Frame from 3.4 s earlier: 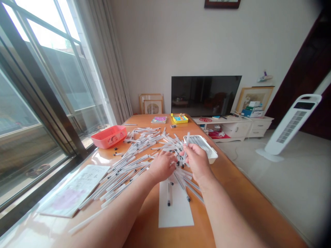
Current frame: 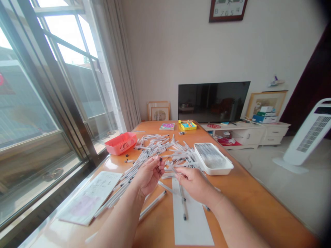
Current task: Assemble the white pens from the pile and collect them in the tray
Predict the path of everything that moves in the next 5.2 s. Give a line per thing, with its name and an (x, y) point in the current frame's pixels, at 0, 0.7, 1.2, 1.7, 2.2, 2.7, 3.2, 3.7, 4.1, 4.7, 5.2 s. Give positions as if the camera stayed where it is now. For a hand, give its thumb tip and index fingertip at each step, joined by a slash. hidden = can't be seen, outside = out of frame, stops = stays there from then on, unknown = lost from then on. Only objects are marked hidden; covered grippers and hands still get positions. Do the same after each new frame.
left hand: (160, 158)/(161, 159) (160, 160)/(160, 156) (163, 161)/(163, 159) (165, 161)/(164, 160) (167, 162)/(168, 163) (163, 160)/(162, 161) stops
right hand: (178, 177)/(174, 180) (178, 176)/(177, 181) (177, 178)/(178, 183) (178, 177)/(179, 183) (178, 177)/(180, 184) (176, 177)/(175, 181) (175, 176)/(178, 185) (175, 177)/(175, 184) (174, 176)/(178, 188) stops

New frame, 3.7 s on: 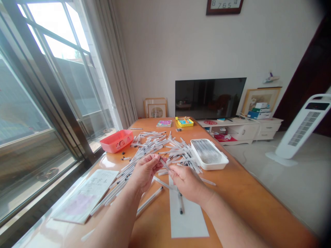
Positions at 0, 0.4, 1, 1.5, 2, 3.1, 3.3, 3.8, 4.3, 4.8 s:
translucent white pen barrel: (168, 168) (167, 169) (167, 169) (168, 169) (168, 169) (168, 170) (168, 170) (169, 167) (161, 165) (158, 164)
left hand: (160, 157)/(160, 159) (158, 155)/(160, 158) (159, 156)/(159, 159) (160, 157)/(160, 159) (161, 158)/(161, 160) (161, 157)/(162, 158) (160, 157)/(162, 158) (163, 158)/(167, 159) (155, 155)/(155, 156) (151, 154)/(150, 156)
right hand: (171, 173)/(171, 179) (170, 172)/(174, 183) (170, 172)/(175, 184) (171, 172)/(175, 184) (170, 172)/(175, 184) (170, 172)/(174, 185) (169, 171)/(174, 186) (170, 169)/(174, 186) (193, 156)/(190, 159) (187, 167)/(184, 166)

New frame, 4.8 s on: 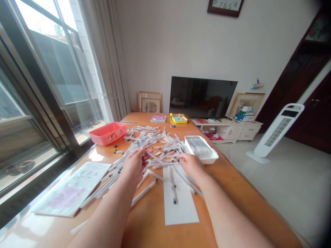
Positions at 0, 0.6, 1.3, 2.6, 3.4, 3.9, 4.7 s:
translucent white pen barrel: (154, 158) (155, 158) (155, 159) (154, 155) (157, 154) (159, 154) (160, 153)
left hand: (147, 147)/(146, 150) (147, 149)/(146, 151) (148, 149)/(147, 152) (147, 147)/(144, 152) (154, 150)/(152, 152) (156, 150)/(155, 154) (156, 149)/(153, 151)
right hand: (181, 161)/(178, 160) (176, 162)/(176, 164) (176, 158)/(177, 161) (171, 159)/(172, 160) (171, 157)/(172, 158) (173, 156)/(174, 157) (174, 156)/(174, 156)

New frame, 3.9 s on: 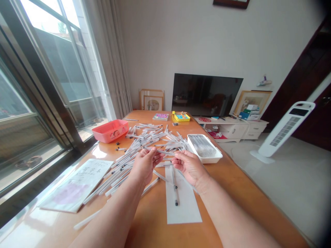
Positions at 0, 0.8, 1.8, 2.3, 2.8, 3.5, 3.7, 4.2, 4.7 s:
translucent white pen barrel: (161, 152) (162, 151) (207, 145) (204, 144) (202, 144) hidden hidden hidden hidden
clear pen cap: (172, 155) (172, 154) (220, 152) hidden hidden hidden hidden hidden hidden
translucent white pen barrel: hidden hidden hidden hidden hidden hidden hidden (155, 157) (163, 148)
left hand: (158, 147)/(157, 152) (158, 147)/(156, 149) (152, 147)/(149, 147) (152, 147)/(150, 148) (153, 147)/(150, 149) (156, 154)/(154, 153) (154, 163)/(158, 162) (154, 162)/(157, 163) (161, 154)/(161, 154)
right hand: (176, 154)/(177, 155) (176, 154)/(176, 155) (198, 144)/(199, 143) (204, 147)/(203, 146) (207, 149)/(203, 145) (190, 156)/(188, 156) (192, 154)/(190, 155) (194, 155)/(192, 155) (185, 158)/(182, 158)

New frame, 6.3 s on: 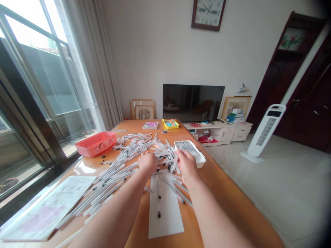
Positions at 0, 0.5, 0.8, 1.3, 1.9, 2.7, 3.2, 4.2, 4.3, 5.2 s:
translucent white pen barrel: (176, 161) (175, 159) (165, 170) (153, 173) (153, 169) (163, 164) (172, 161) (171, 162) (169, 162) (161, 167)
thin pen ink refill: hidden (151, 158) (148, 153) (141, 157) (144, 157) hidden hidden hidden hidden hidden
left hand: (157, 160)/(156, 161) (151, 165)/(148, 167) (150, 158)/(147, 162) (143, 157)/(141, 160) (147, 158)/(145, 163) (142, 157)/(142, 157) (150, 171)/(154, 171) (157, 172)/(159, 172) (156, 169)/(158, 170) (152, 159)/(150, 159)
right hand: (178, 149)/(177, 155) (174, 151)/(173, 157) (162, 161)/(163, 167) (153, 176)/(157, 182) (153, 174)/(158, 180) (160, 164)/(160, 169) (169, 155)/(170, 161) (169, 156)/(170, 164) (168, 157)/(169, 164) (159, 171)/(163, 177)

